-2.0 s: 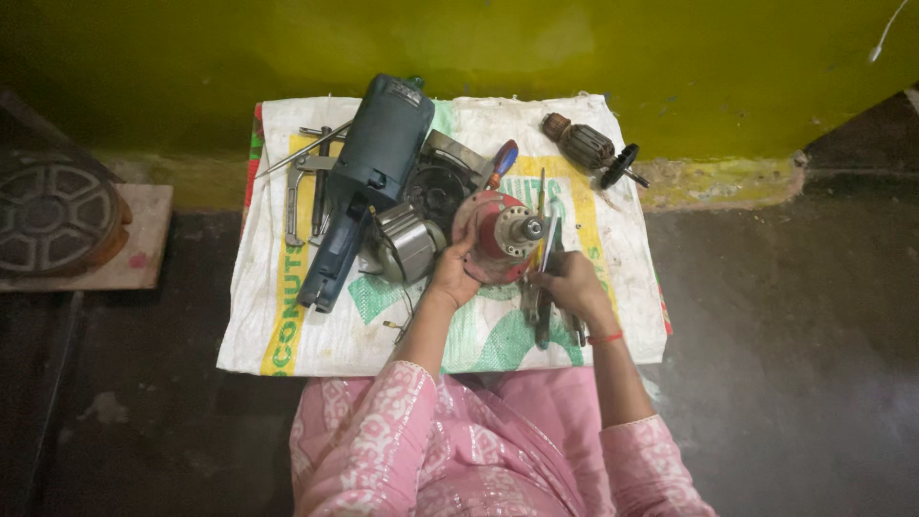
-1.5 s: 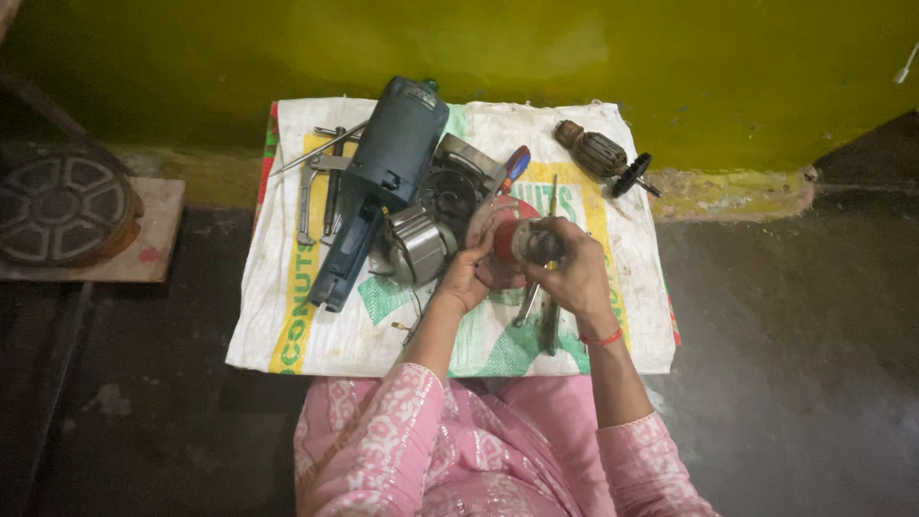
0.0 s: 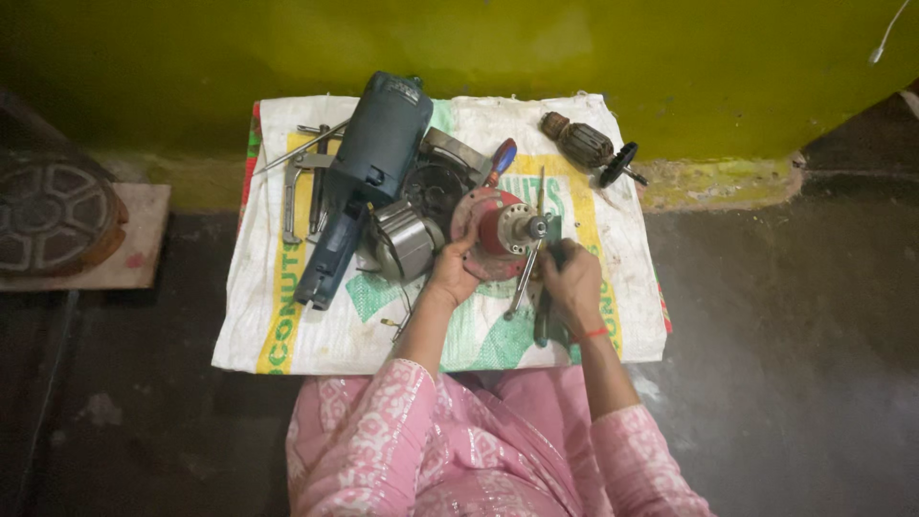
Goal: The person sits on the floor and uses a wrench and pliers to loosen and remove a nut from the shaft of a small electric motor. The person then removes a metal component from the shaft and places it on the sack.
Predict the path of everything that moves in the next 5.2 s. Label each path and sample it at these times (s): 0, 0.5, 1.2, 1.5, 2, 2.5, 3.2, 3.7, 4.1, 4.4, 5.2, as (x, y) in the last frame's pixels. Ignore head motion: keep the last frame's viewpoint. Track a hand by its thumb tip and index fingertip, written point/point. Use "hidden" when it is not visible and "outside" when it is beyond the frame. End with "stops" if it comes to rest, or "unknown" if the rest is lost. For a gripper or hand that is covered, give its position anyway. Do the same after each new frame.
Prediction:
silver ring wrench: (524, 279) (524, 279) (552, 274) (564, 266) (566, 259) (584, 259) (585, 260) (573, 263) (587, 215) (608, 256) (575, 267)
right hand: (544, 253)/(552, 250) (526, 264)/(547, 254) (550, 254)/(555, 262) (565, 265)/(572, 255) (578, 247)/(573, 245) (607, 251)/(598, 251) (601, 261)/(597, 251) (585, 267)/(580, 257) (587, 217)/(584, 210) (607, 247)/(606, 248) (579, 262)/(577, 259)

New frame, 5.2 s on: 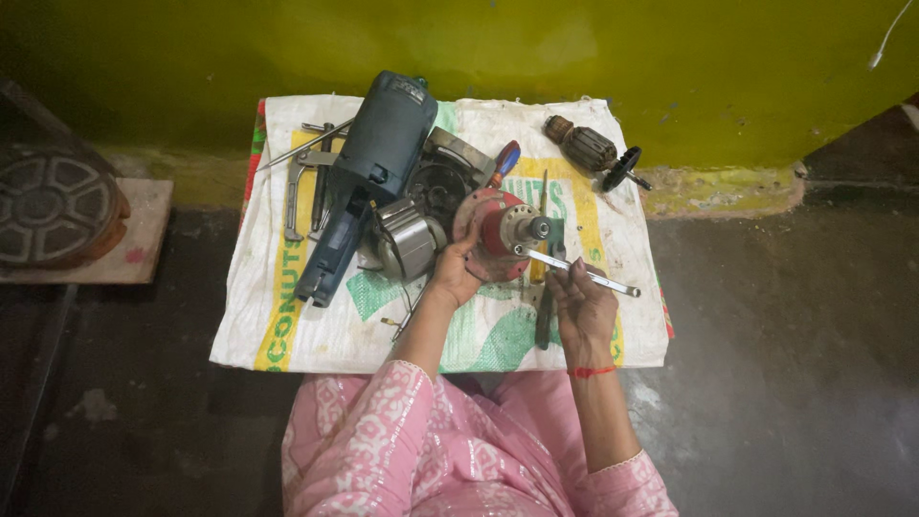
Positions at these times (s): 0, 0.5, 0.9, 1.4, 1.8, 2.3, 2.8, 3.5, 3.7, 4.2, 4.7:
silver ring wrench: (577, 270) (578, 253) (599, 249) (576, 272) (579, 267) (587, 220) (590, 274) (580, 271) (581, 241) (605, 267) (580, 274)
right hand: (581, 266)/(579, 264) (579, 248)/(576, 245) (600, 244)/(602, 244) (579, 268)/(581, 271) (583, 262)/(581, 259) (581, 220)/(584, 220) (595, 268)/(597, 279) (582, 267)/(580, 264) (581, 233)/(579, 232) (603, 257)/(606, 266) (573, 268)/(575, 266)

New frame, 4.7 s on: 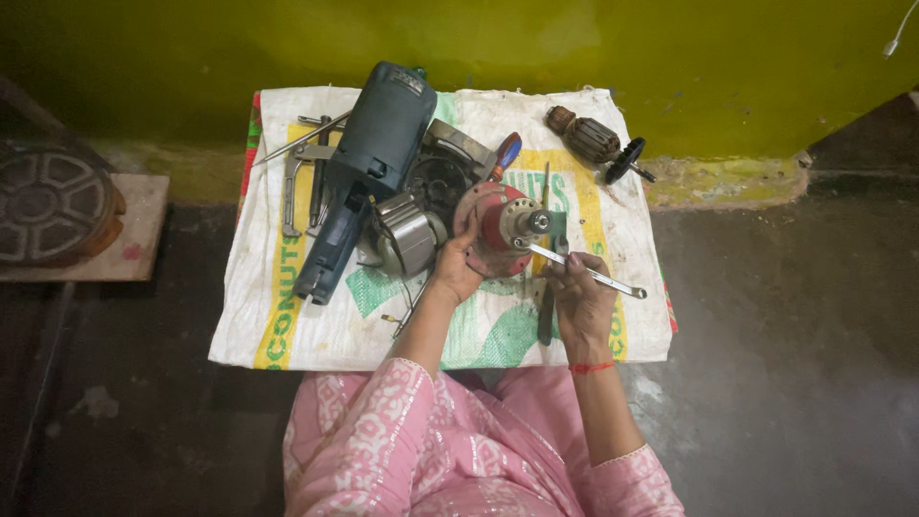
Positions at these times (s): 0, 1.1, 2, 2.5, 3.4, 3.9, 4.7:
silver ring wrench: (582, 269) (587, 214) (585, 261) (582, 256) (592, 264) (584, 260) (589, 209)
right hand: (575, 263)/(577, 260) (562, 230)/(570, 229) (571, 249)/(568, 248) (569, 242)/(563, 240) (575, 250)/(575, 256) (569, 247)/(567, 248) (562, 223)/(564, 223)

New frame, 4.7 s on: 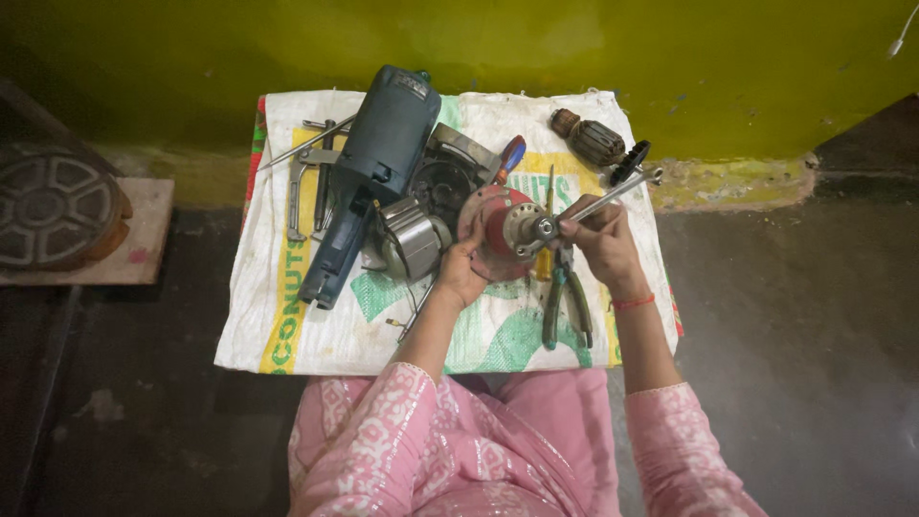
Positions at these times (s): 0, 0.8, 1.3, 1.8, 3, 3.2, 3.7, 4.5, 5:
silver ring wrench: (590, 211) (585, 270) (591, 228) (607, 261) (590, 212) (598, 234) (586, 264) (588, 211) (595, 260)
right hand: (562, 225)/(565, 225) (568, 257)/(569, 262) (561, 232)/(565, 231) (588, 258)/(589, 248) (564, 226)/(564, 222) (584, 236)/(585, 233) (573, 255)/(568, 251) (565, 220)/(565, 220) (582, 255)/(581, 249)

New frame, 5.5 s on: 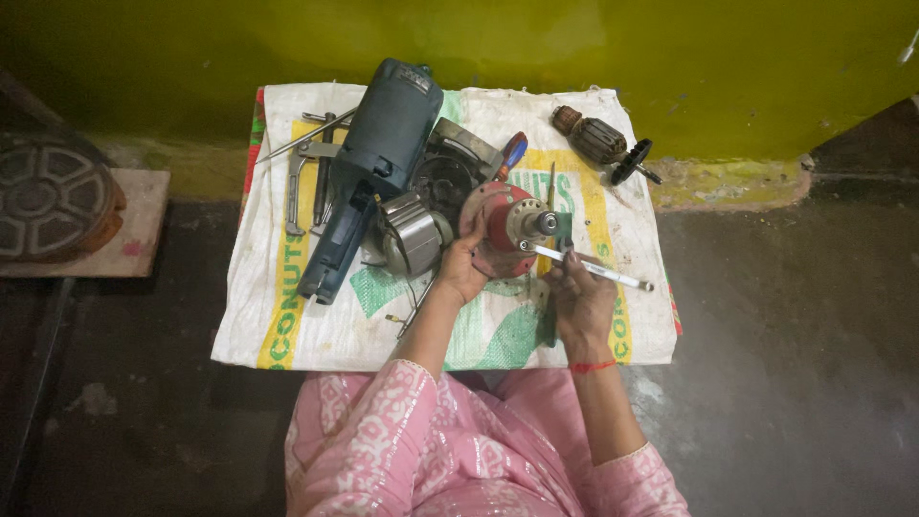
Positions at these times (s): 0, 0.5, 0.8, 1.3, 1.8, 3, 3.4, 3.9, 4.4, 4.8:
silver ring wrench: (586, 266) (590, 214) (611, 259) (588, 270) (587, 257) (590, 270) (590, 262) (599, 214) (597, 266) (588, 264)
right hand: (574, 256)/(569, 253) (569, 226)/(573, 222) (595, 250)/(596, 246) (574, 261)/(573, 257) (572, 252)/(569, 248) (577, 260)/(572, 258) (578, 251)/(575, 250) (573, 228)/(576, 227) (581, 255)/(579, 258) (575, 255)/(574, 254)

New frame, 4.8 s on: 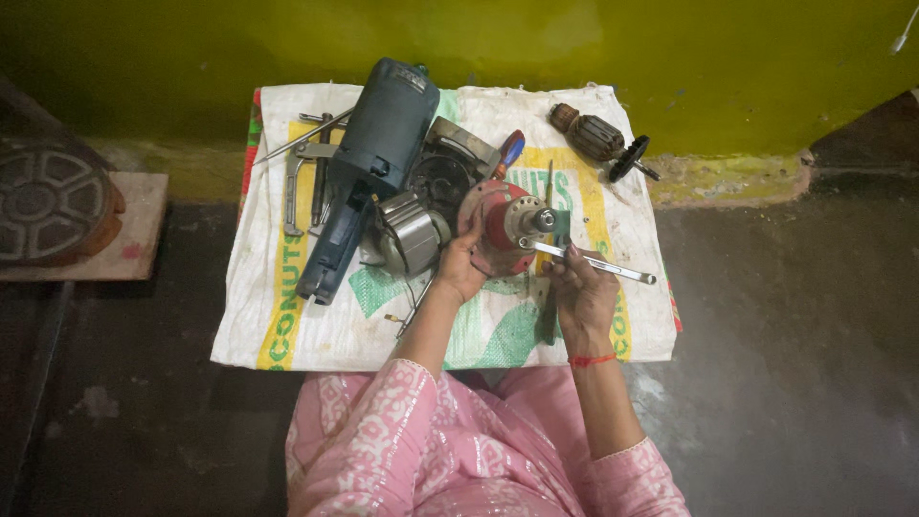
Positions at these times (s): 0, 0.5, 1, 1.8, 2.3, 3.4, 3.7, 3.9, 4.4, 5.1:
silver ring wrench: (587, 260) (588, 262) (595, 211) (586, 265) (592, 215) (586, 269) (587, 229) (593, 210) (589, 258) (592, 257)
right hand: (574, 251)/(573, 251) (574, 252)/(572, 252) (570, 222)/(573, 220) (573, 256)/(571, 253) (571, 223)/(571, 224) (574, 259)/(570, 257) (571, 228)/(566, 233) (569, 220)/(569, 218) (576, 249)/(574, 249) (577, 249)/(575, 247)

